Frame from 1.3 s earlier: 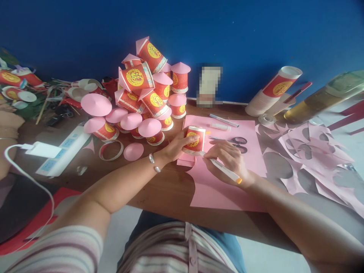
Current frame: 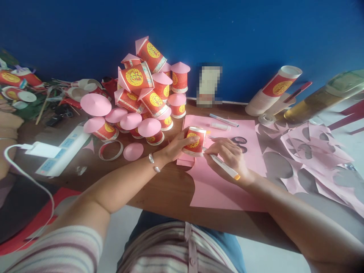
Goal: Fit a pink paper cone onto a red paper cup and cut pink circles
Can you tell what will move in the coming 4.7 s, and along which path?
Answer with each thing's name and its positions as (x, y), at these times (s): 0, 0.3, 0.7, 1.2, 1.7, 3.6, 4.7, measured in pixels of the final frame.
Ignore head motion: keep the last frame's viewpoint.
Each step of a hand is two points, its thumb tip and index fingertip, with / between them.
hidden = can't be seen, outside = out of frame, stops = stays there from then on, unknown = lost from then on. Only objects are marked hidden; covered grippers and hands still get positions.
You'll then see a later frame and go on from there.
white craft knife with orange end: (225, 167) (226, 169) (225, 171) (223, 173) (219, 173) stops
right hand: (208, 152)/(207, 158) (208, 154)/(207, 160) (205, 157)/(205, 162) (205, 157)/(204, 163) stops

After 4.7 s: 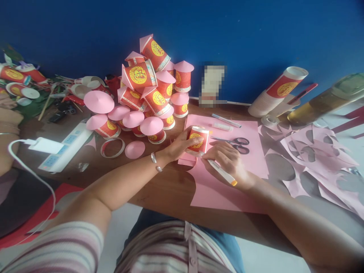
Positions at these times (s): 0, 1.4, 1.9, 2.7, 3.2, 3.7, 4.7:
left hand: (204, 139)/(202, 136) (197, 131)/(201, 133) (203, 135)/(202, 137) (200, 134)/(202, 138) stops

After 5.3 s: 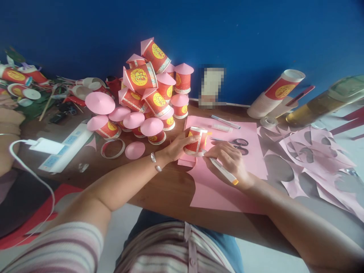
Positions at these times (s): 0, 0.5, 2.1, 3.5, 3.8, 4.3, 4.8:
right hand: (207, 154)/(207, 160) (205, 156)/(205, 160) (205, 158)/(204, 165) (204, 159)/(204, 167) (202, 160)/(202, 166) (203, 161)/(202, 167) (204, 159)/(204, 165)

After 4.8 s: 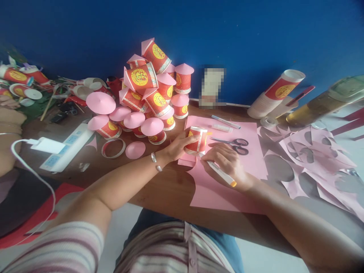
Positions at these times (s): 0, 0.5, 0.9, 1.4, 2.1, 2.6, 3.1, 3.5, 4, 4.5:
left hand: (200, 136)/(204, 141) (201, 136)/(204, 141) (201, 137)/(205, 137) (203, 138)/(206, 137) (202, 137)/(209, 136) (197, 132)/(205, 136) (197, 131)/(203, 134) (200, 134)/(207, 131) (198, 132)/(208, 132) (200, 134)/(206, 135)
right hand: (205, 159)/(204, 164) (204, 159)/(203, 164) (204, 157)/(203, 163) (204, 159)/(202, 165) (204, 161)/(203, 168) (202, 163)/(202, 167) (201, 163)/(201, 167) (201, 165)/(200, 168) (204, 158)/(205, 161) (202, 161)/(202, 162)

